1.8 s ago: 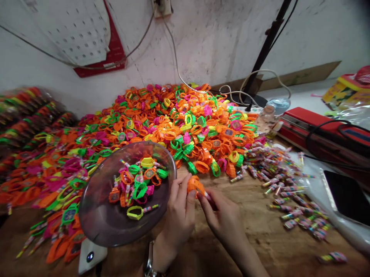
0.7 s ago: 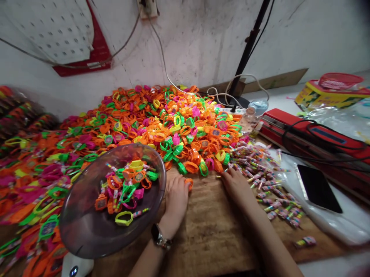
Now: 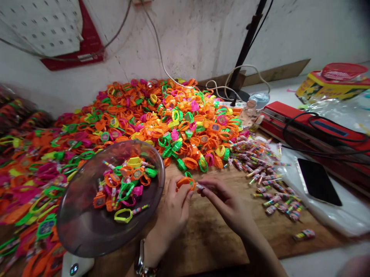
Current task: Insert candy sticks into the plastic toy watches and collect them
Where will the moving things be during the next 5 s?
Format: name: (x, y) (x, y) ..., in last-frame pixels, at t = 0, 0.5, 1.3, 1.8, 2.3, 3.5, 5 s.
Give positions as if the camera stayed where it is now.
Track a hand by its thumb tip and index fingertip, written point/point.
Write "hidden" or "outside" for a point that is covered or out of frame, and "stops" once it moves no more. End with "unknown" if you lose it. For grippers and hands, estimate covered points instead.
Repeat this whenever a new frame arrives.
orange toy watch: (186, 184) (192, 188) (187, 189) (189, 190) (185, 199) hidden hidden
wrapped candy stick: (201, 188) (199, 189) (196, 192) (198, 191) (193, 202) hidden hidden
green toy watch: (188, 175) (188, 175) (188, 175) (188, 175) (188, 175) (193, 185) (184, 217)
left hand: (190, 192)/(195, 190) (190, 193)/(193, 198) (187, 197)/(190, 198) (189, 198)/(190, 198) (183, 206)/(186, 205) (193, 182)/(190, 177) (183, 212)/(188, 196)
right hand: (205, 190)/(199, 183) (194, 198)/(192, 202) (197, 193)/(188, 192) (200, 190)/(191, 198) (190, 200)/(197, 215) (226, 163)/(223, 162) (197, 216)/(191, 216)

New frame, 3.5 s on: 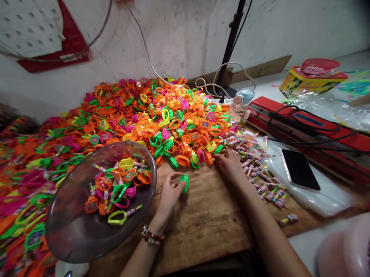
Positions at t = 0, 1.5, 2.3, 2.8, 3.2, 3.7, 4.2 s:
green toy watch: (184, 183) (176, 216) (121, 197) stops
orange toy watch: hidden hidden hidden (191, 180) (180, 184) (177, 185) (182, 188)
wrapped candy stick: hidden hidden hidden (202, 179) (198, 183) (187, 185) (189, 191)
left hand: (184, 180)/(182, 176) (175, 211)/(179, 194) (210, 161)/(212, 160) (193, 185)/(198, 185) (183, 190)/(186, 189) (177, 192)/(182, 192) (181, 194)/(185, 198)
right hand: (217, 160)/(214, 158) (187, 213)/(182, 213) (247, 180)/(238, 177) (205, 182)/(199, 175) (197, 183)/(199, 170) (191, 190)/(184, 183) (190, 193)/(191, 196)

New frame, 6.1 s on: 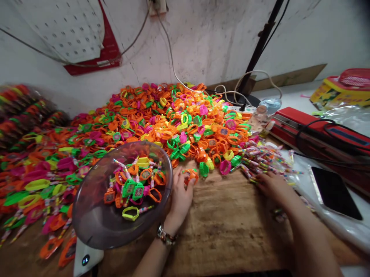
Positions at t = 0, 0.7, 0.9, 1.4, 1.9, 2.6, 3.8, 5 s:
orange toy watch: (191, 177) (203, 204) (205, 202) (209, 195) (204, 198) (157, 181) hidden hidden
wrapped candy stick: hidden (217, 185) (215, 188) (220, 195) (211, 203) (168, 171) hidden hidden
orange toy watch: hidden hidden hidden hidden (190, 192) (190, 192) (197, 195) (197, 195)
wrapped candy stick: hidden (253, 184) (253, 184) (253, 184) (253, 184) (253, 184) (209, 196) (207, 196)
left hand: (192, 179)/(192, 178) (207, 186)/(204, 188) (205, 187)/(203, 184) (209, 199)/(204, 179) (205, 203)/(201, 174) (165, 189)/(154, 165) (201, 202)/(204, 204) (199, 202)/(203, 209)
right hand: (258, 182)/(256, 182) (220, 190)/(215, 179) (220, 191)/(211, 182) (222, 198)/(215, 192) (218, 204)/(211, 195) (226, 193)/(228, 179) (213, 204)/(206, 191) (206, 202)/(208, 197)

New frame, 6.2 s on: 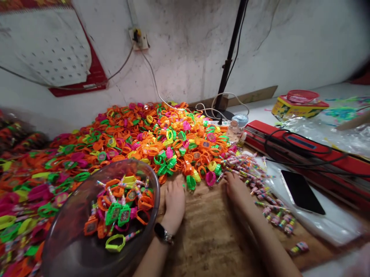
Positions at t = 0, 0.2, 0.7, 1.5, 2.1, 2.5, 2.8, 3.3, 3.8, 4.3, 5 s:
green toy watch: (184, 186) (192, 192) (185, 194) (187, 196) (184, 197) (144, 193) (110, 188) stops
wrapped candy stick: hidden (219, 190) (197, 200) (199, 199) (195, 199) (155, 197) hidden hidden hidden hidden hidden
green toy watch: hidden hidden hidden hidden hidden hidden hidden (181, 163) (199, 181) (198, 184) (184, 191)
wrapped candy stick: hidden hidden (223, 192) (223, 192) (223, 192) (223, 192) (220, 194) (215, 196) (214, 185) (212, 188) (191, 195)
left hand: (186, 186)/(188, 184) (194, 191)/(192, 196) (188, 193)/(185, 194) (187, 197)/(188, 202) (187, 197)/(187, 201) (148, 192)/(146, 196) (137, 182)/(127, 177) (186, 166)/(183, 162) (200, 180)/(198, 180) (200, 187)/(196, 187) (184, 193)/(181, 198)
right hand: (229, 182)/(223, 175) (215, 190)/(216, 187) (199, 202)/(193, 197) (196, 205)/(197, 195) (194, 201)/(196, 205) (157, 197)/(162, 193) (220, 186)/(220, 183) (216, 199)/(212, 189) (215, 191)/(213, 186) (212, 194)/(211, 185) (190, 200)/(191, 196)

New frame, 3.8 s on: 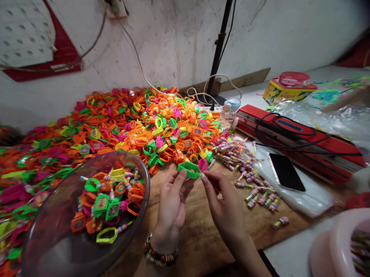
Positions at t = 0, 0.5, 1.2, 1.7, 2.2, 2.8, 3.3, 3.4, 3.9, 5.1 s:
green toy watch: (189, 170) (188, 174) (173, 182) (69, 202) stops
wrapped candy stick: (202, 175) (199, 179) (177, 188) hidden hidden hidden hidden hidden hidden hidden
orange toy watch: hidden hidden hidden hidden hidden hidden (166, 202) (168, 203) (172, 211) (179, 202)
left hand: (188, 171)/(186, 170) (188, 178)/(185, 177) (172, 185)/(169, 190) (105, 196)/(93, 191) (162, 201)/(169, 196) (166, 205)/(170, 193) (167, 204)/(166, 193) (164, 205)/(166, 196) (171, 215)/(172, 201) (176, 199)/(175, 188)
right hand: (204, 180)/(202, 175) (200, 183)/(199, 175) (179, 191)/(180, 187) (144, 134)/(144, 122) (139, 154)/(139, 148) (172, 170)/(167, 160) (232, 199)/(228, 193) (228, 198)/(226, 195) (231, 187)/(230, 187) (192, 208)/(186, 199)

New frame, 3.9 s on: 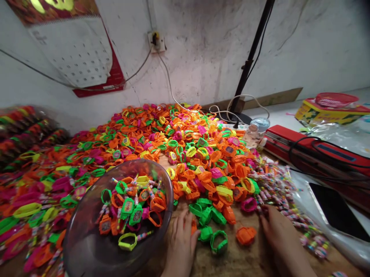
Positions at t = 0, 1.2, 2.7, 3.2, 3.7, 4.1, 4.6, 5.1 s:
orange toy watch: (194, 226) (206, 217) (199, 220) (203, 222) (203, 220) (201, 220) hidden hidden
left hand: (193, 231)/(194, 215) (205, 213)/(201, 201) (196, 216)/(195, 207) (196, 223)/(199, 211) (196, 220)/(199, 209) (194, 221)/(198, 210) (141, 207)/(130, 191) (200, 219)/(205, 212)
right hand: (262, 213)/(259, 213) (222, 226)/(215, 215) (206, 231)/(212, 217) (211, 231)/(216, 221) (210, 229)/(213, 218) (211, 229)/(211, 226) (220, 217)/(227, 194) (272, 224)/(260, 212)

